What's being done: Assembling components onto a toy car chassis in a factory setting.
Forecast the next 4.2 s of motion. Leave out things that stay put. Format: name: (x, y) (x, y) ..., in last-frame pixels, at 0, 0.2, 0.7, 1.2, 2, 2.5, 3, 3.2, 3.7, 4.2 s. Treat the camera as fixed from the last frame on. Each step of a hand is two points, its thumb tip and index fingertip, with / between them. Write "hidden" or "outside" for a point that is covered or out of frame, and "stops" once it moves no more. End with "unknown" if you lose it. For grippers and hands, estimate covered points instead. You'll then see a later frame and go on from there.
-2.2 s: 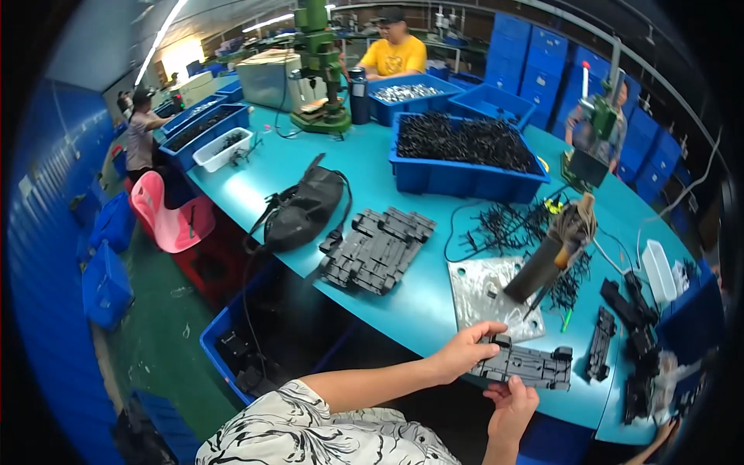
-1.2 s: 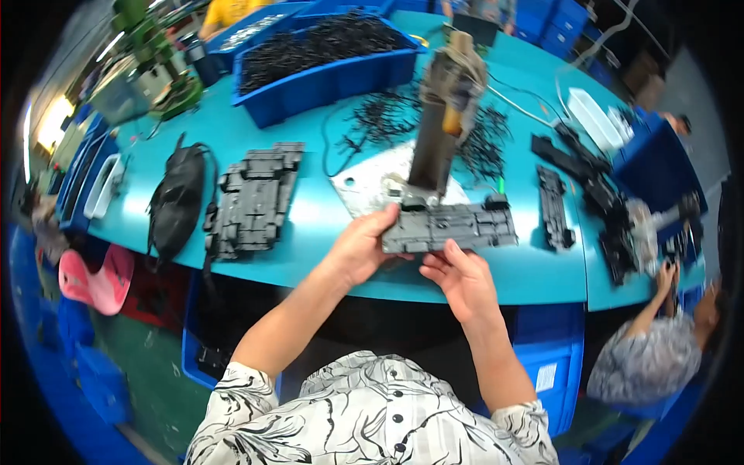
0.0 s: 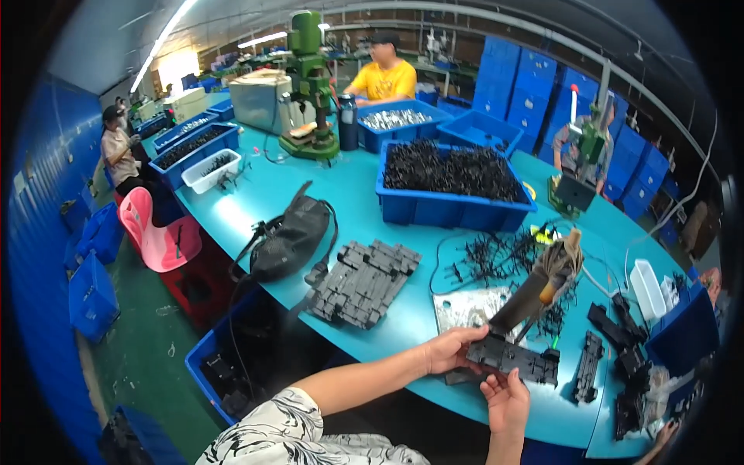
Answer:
left hand: (485, 327)/(495, 339) (480, 322)/(493, 335) (480, 323)/(490, 335) (476, 317)/(489, 333) (476, 314)/(488, 332) (477, 313)/(492, 332) (475, 313)/(489, 331) (476, 312)/(490, 331) (476, 314)/(489, 333) (480, 331)/(489, 346)

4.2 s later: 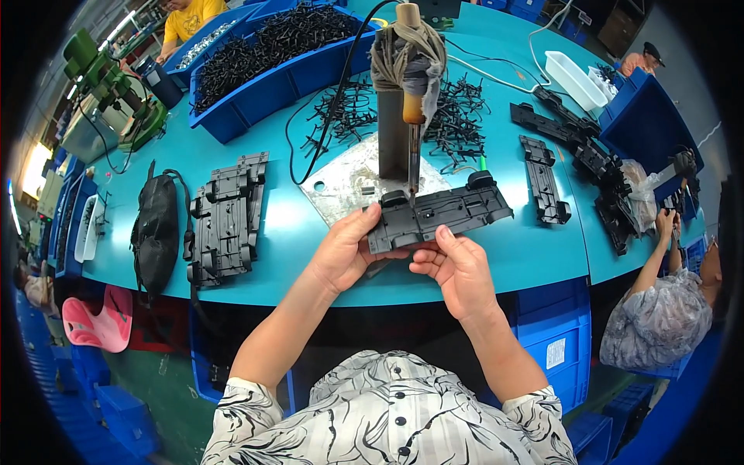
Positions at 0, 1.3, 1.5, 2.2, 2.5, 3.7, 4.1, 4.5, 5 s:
black toy car chassis: (439, 216) (431, 331) (430, 351) (437, 352) (440, 349) (436, 344) (446, 343) (444, 336) (461, 325)
left hand: (372, 200)/(399, 209) (422, 285)/(432, 277) (422, 316)/(430, 308) (434, 313)/(439, 310) (435, 314)/(440, 311) (431, 304)/(438, 302) (449, 304)/(453, 298) (456, 296)/(457, 291) (459, 294)/(464, 283)
right hand: (448, 225)/(428, 234) (468, 309)/(469, 302) (451, 316)/(455, 312) (460, 316)/(461, 315) (462, 316)/(460, 316) (455, 312)/(455, 314) (469, 301)/(480, 302) (458, 317)/(468, 297) (454, 313)/(469, 287)

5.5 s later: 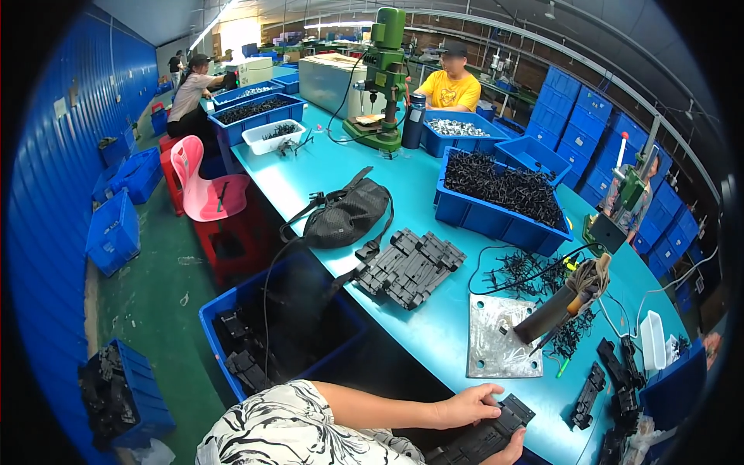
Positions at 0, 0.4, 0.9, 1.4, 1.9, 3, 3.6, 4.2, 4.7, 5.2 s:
black toy car chassis: (479, 438) (473, 439) (474, 417) (487, 399) (493, 393) (492, 394) (492, 395) (491, 393) (493, 395) (486, 391)
left hand: (498, 411)/(507, 398) (495, 400)/(498, 397) (494, 379)/(496, 380) (509, 361)/(510, 365) (515, 354)/(519, 358) (515, 352)/(518, 358) (515, 354)/(517, 359) (514, 352)/(517, 357) (514, 353)/(515, 359) (504, 348)/(509, 350)
right hand: (523, 429)/(506, 421) (516, 418)/(508, 415) (513, 405)/(507, 401) (526, 390)/(520, 385) (534, 385)/(527, 381) (538, 383)/(529, 382) (537, 384)/(528, 383) (539, 382)/(531, 380) (540, 382)/(530, 380) (531, 375)/(519, 373)

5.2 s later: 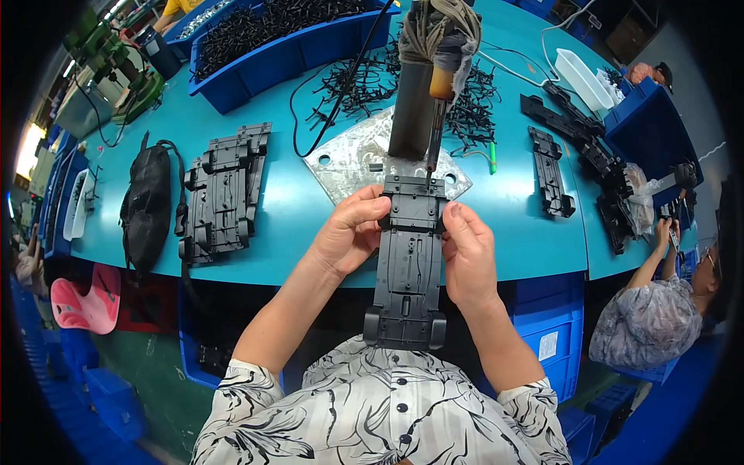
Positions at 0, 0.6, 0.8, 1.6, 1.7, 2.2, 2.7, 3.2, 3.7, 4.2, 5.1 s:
black toy car chassis: (409, 262) (410, 264) (409, 263) (413, 266) (415, 266) (413, 265) (411, 264) (412, 266) (412, 265) (420, 291) (429, 310)
left hand: (386, 199)/(400, 188) (383, 196)/(391, 188) (382, 195)/(390, 188) (384, 193)/(391, 190) (384, 194)/(391, 190) (385, 194)/(398, 187) (383, 194)/(396, 186) (382, 198)/(396, 186) (383, 199)/(396, 187) (397, 250)/(400, 236) (428, 315)/(422, 287)
right hand: (453, 205)/(435, 210) (452, 205)/(432, 209) (450, 203)/(432, 211) (455, 198)/(430, 208) (457, 198)/(429, 205) (455, 201)/(430, 205) (453, 200)/(428, 205) (452, 201)/(432, 207) (448, 198)/(433, 208) (449, 241)/(436, 239) (466, 261)/(457, 269)

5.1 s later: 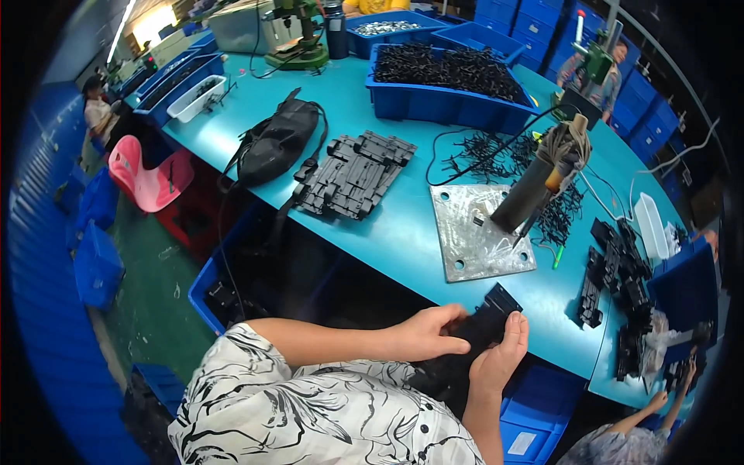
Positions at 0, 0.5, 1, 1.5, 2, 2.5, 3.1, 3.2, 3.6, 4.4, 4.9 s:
black toy car chassis: (467, 339) (327, 150) (339, 169) (334, 167) (320, 185) (186, 204) (210, 284) (216, 280) hidden hidden hidden
stack of black toy car chassis: (353, 174) (353, 174) (364, 179) (360, 171) (327, 178) (194, 198) (214, 285) (219, 282) (228, 277) (228, 279) (224, 288)
left hand: (466, 342)/(470, 321) (336, 136)/(336, 141) (354, 154)/(353, 153) (346, 158)/(347, 151) (321, 172)/(340, 168) (158, 190)/(184, 173) (210, 276)/(207, 276) (218, 274)/(215, 274) (247, 288)/(231, 275) (235, 290)/(229, 286) (239, 294)/(240, 297)
right hand: (513, 314)/(504, 318) (400, 185)/(417, 186) (369, 178)/(385, 175) (389, 174)/(392, 166) (368, 207)/(373, 191) (335, 187)/(334, 178) (381, 217)/(377, 209) (385, 218)/(381, 211) (381, 219)/(380, 213) stops

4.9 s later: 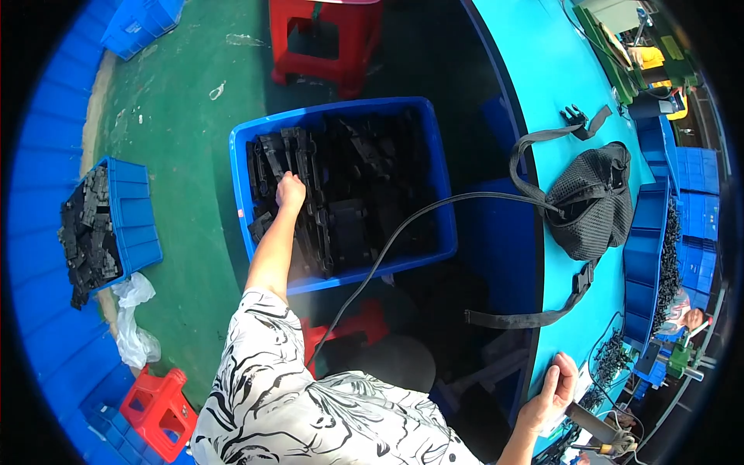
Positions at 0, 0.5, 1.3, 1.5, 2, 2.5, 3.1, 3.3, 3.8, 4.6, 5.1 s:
left hand: (300, 171)/(296, 173) (331, 188)/(313, 164) (368, 185)/(377, 170) (355, 185)/(362, 169) (369, 270)/(368, 256) (348, 265)/(348, 260) (357, 262)/(354, 255) (370, 210)/(374, 186) (358, 209)/(368, 185) (333, 221)/(333, 210) (325, 94)/(328, 89)
right hand: (555, 371)/(559, 360) (554, 369)/(557, 360) (555, 370)/(558, 361) (552, 371)/(555, 362) (556, 367)/(558, 358) (554, 366)/(555, 360) (553, 363)/(553, 359) (554, 364)/(555, 360) (549, 361)/(549, 358) (541, 376)/(545, 376) (537, 457)/(541, 458)

